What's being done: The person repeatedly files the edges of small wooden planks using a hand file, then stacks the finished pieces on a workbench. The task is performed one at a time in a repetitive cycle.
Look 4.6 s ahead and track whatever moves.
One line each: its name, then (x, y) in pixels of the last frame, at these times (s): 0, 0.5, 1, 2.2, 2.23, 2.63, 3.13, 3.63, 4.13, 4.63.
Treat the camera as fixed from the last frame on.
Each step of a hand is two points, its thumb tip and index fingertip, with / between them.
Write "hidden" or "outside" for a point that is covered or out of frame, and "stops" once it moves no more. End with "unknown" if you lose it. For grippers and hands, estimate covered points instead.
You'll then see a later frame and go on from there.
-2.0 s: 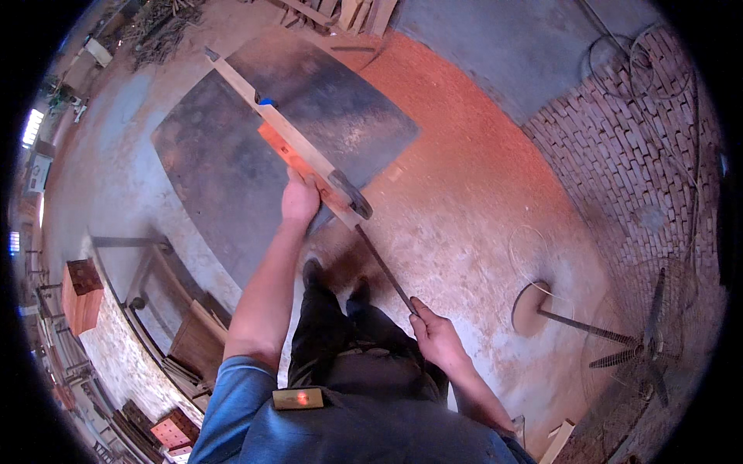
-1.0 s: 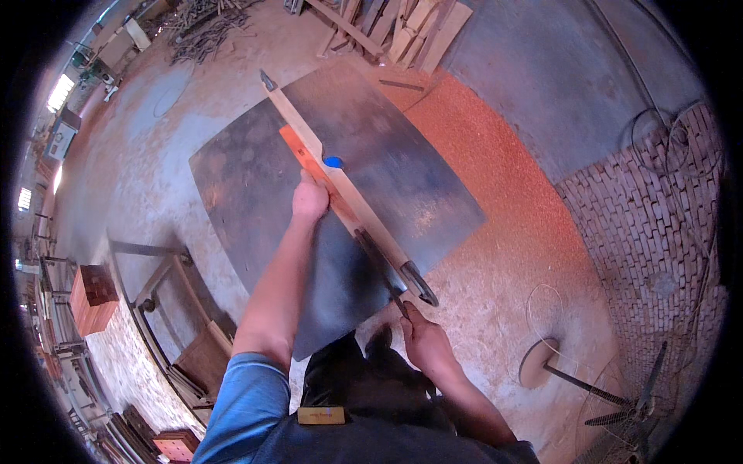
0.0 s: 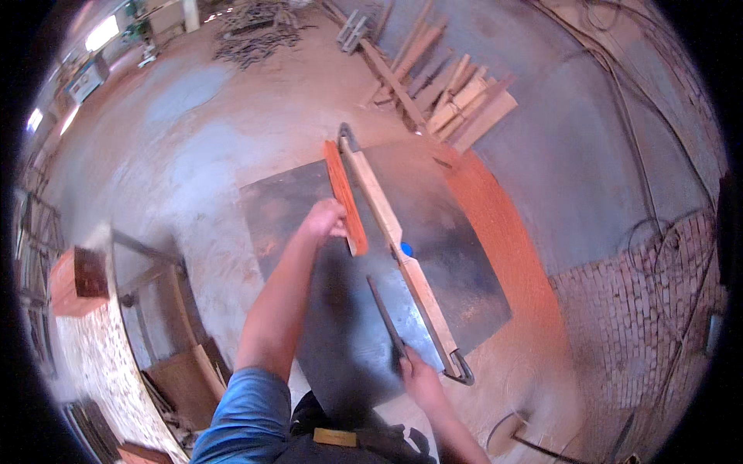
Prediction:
long dark hand file: (387, 319) (414, 320) (368, 320) (266, 337) (267, 338) (265, 340) (312, 368) (433, 398) (447, 399) (459, 409)
reddish drilled wooden plank: (345, 197) (212, 350) outside hidden hidden hidden hidden hidden hidden hidden
reddish drilled wooden plank: hidden hidden hidden (74, 295) (74, 294) (74, 304) (129, 329) (281, 363) (339, 349) (370, 349)
left hand: (344, 214)/(349, 212) (223, 364)/(220, 359) outside (76, 283)/(85, 291) (77, 283)/(85, 291) (76, 305)/(78, 300) (128, 340)/(138, 334) (264, 378)/(290, 357) (324, 362)/(350, 354) (373, 356)/(375, 350)
right hand: (404, 361)/(407, 345) (434, 359)/(434, 348) (400, 351)/(401, 334) (290, 388)/(298, 371) (290, 388)/(297, 372) (285, 385)/(296, 372) (339, 410)/(342, 393) (445, 433)/(446, 419) (454, 433)/(456, 420) (461, 444)/(463, 432)

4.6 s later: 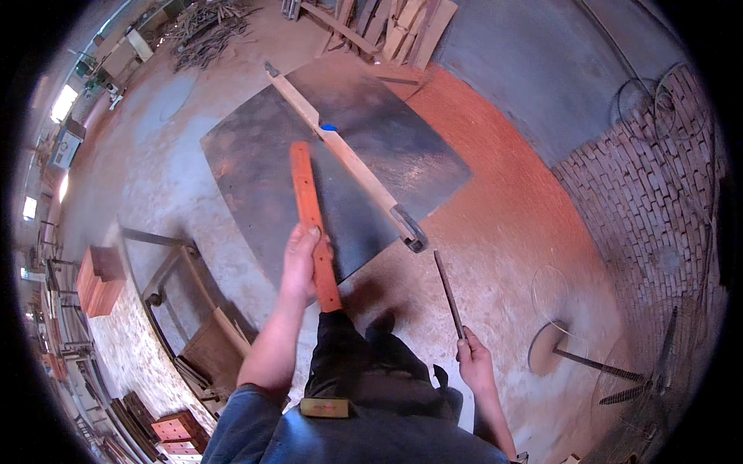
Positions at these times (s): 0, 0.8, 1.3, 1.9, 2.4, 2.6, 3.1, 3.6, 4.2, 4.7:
long dark hand file: (449, 298) (457, 319) (433, 303) (418, 282) (384, 236) (365, 214) (326, 159) (354, 225) (318, 202) (244, 217)
reddish drilled wooden plank: (312, 226) (367, 219) (366, 203) (350, 187) (323, 153) (311, 139) (288, 105) (237, 170) (170, 384) (159, 390)
left hand: (316, 231)/(320, 228) (353, 216)/(341, 196) (370, 206)/(360, 198) (355, 190)/(340, 185) (326, 156)/(319, 155) (315, 139)/(309, 139) (296, 109)/(288, 112) (251, 189)/(255, 188) (182, 381)/(190, 385) (161, 382)/(156, 391)
right hand: (460, 341)/(463, 328) (466, 366)/(469, 351) (451, 344)/(453, 330) (437, 319)/(440, 305) (402, 273)/(405, 259) (384, 249)/(389, 237) (340, 188)/(347, 181) (378, 263)/(382, 251) (348, 231)/(349, 210) (263, 242)/(269, 238)

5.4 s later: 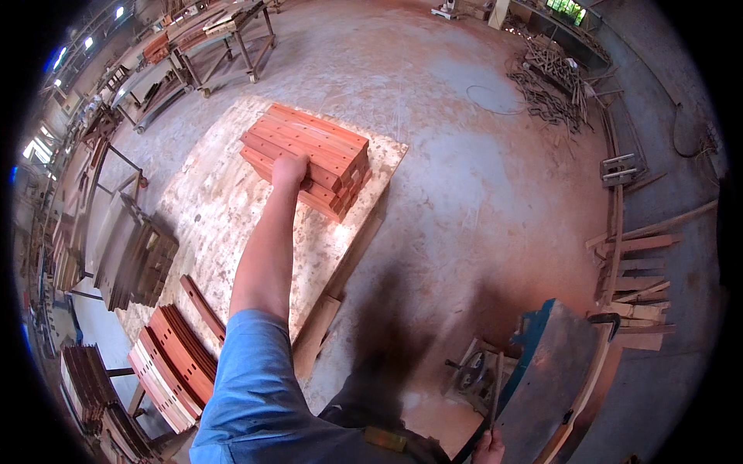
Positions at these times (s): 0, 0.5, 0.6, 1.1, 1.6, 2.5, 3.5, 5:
long dark hand file: (497, 393) (495, 404) (491, 414) outside outside outside outside (543, 426)
reddish drilled wooden plank: (289, 162) (356, 228) (378, 254) (498, 433) (529, 461) (507, 460) (528, 441) (578, 347)
left hand: (306, 155)/(305, 173) (360, 251)/(367, 233) (383, 279)/(388, 258) (474, 456)/(487, 430) outside/(520, 456) outside/(504, 457) (522, 449)/(525, 430) (574, 360)/(568, 352)
right hand: (485, 432)/(486, 430) (486, 443)/(493, 431) (483, 452)/(487, 441) outside outside outside outside (529, 453)/(532, 446)

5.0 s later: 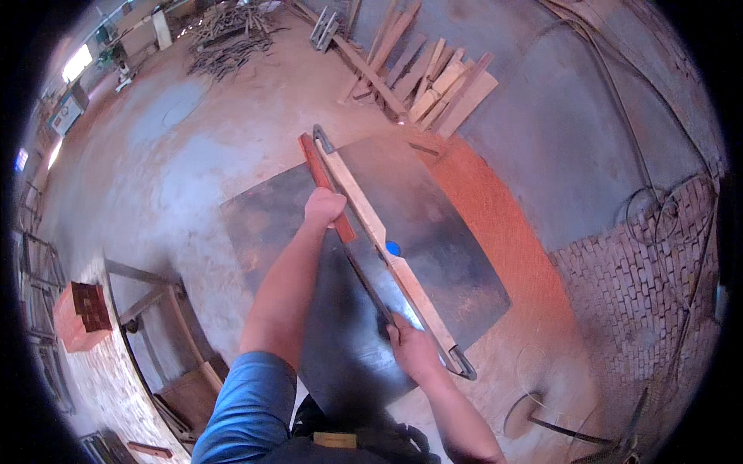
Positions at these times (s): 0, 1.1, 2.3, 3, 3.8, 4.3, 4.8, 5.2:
long dark hand file: (369, 288) (295, 348) (249, 345) (253, 344) (452, 390) (461, 414) (451, 403) (441, 383)
reddish drilled wooden plank: (326, 188) (147, 426) (143, 440) stops
reddish drilled wooden plank: hidden hidden (73, 315) (72, 333) (372, 356) (414, 326) (408, 317) (393, 290)
left hand: (340, 200)/(332, 200) (152, 428)/(156, 432) (79, 298)/(86, 313) (90, 340)/(91, 320) (372, 362)/(369, 344) (409, 329)/(398, 324) (405, 319)/(384, 304) (392, 291)/(379, 287)
right hand: (392, 326)/(393, 312) (332, 382)/(328, 373) (264, 383)/(273, 368) (278, 380)/(282, 364) (466, 427)/(467, 413) (472, 449)/(474, 435) (465, 437)/(465, 424) (455, 419)/(457, 404)

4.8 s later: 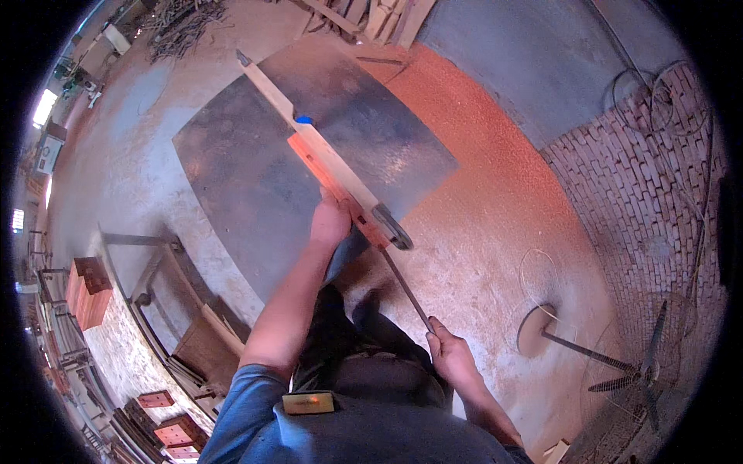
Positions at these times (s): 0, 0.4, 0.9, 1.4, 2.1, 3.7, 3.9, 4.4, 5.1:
long dark hand file: (407, 291) (385, 263) (344, 217) (311, 173) (332, 232) (180, 249) (186, 247) (204, 247) (268, 259)
reddish drilled wooden plank: (337, 191) (317, 167) (288, 134) (270, 107) (201, 174) (152, 392) stops
reddish drilled wooden plank: hidden hidden hidden hidden hidden hidden (84, 295) (82, 292) (115, 264)
left hand: (341, 199)/(322, 189) (322, 171)/(312, 172) (290, 138)/(287, 138) (272, 111)/(269, 113) (211, 188)/(213, 184) (95, 321)/(97, 327) (82, 292)/(90, 300) (82, 282)/(88, 282) (120, 279)/(124, 262)
right hand: (430, 335)/(432, 320) (407, 307)/(412, 290) (364, 258)/(370, 245) (328, 210)/(335, 200) (359, 272)/(363, 261) (191, 273)/(198, 263) (197, 275)/(204, 261) (215, 280)/(224, 264) (295, 295)/(304, 279)

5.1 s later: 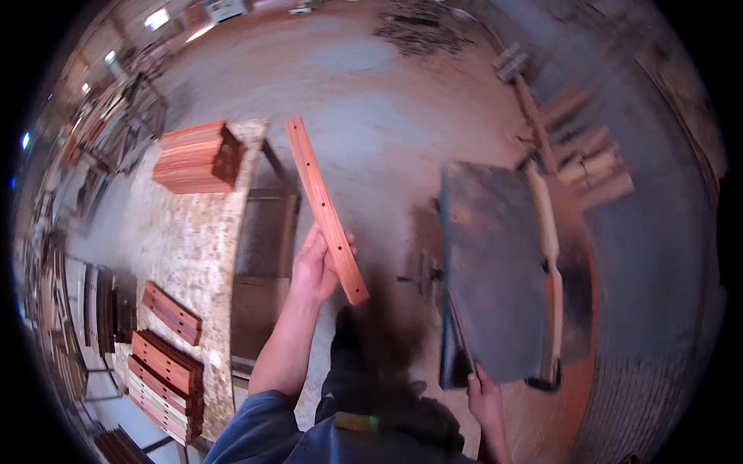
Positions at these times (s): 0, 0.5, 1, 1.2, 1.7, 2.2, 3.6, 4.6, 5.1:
long dark hand file: (462, 334) (526, 410) (515, 419) (516, 414) (519, 402) (527, 372) (509, 342) (426, 288) (391, 262)
reddish drilled wooden plank: (325, 211) (518, 334) (523, 323) (524, 319) (526, 308) (526, 278) (496, 217) (181, 302) (178, 297)
left hand: (321, 232)/(333, 218) (514, 346)/(514, 334) (522, 331)/(512, 320) (523, 329)/(514, 311) (526, 316)/(515, 304) (527, 281)/(516, 276) (494, 242)/(496, 232) (185, 306)/(184, 313) (177, 265)/(165, 266)
right hand: (473, 377)/(477, 366) (514, 447)/(517, 438) (508, 455)/(510, 445) (509, 449)/(512, 439) (514, 437)/(518, 427) (523, 406)/(525, 396) (509, 378)/(511, 369) (450, 334)/(446, 323) (407, 304)/(408, 303)

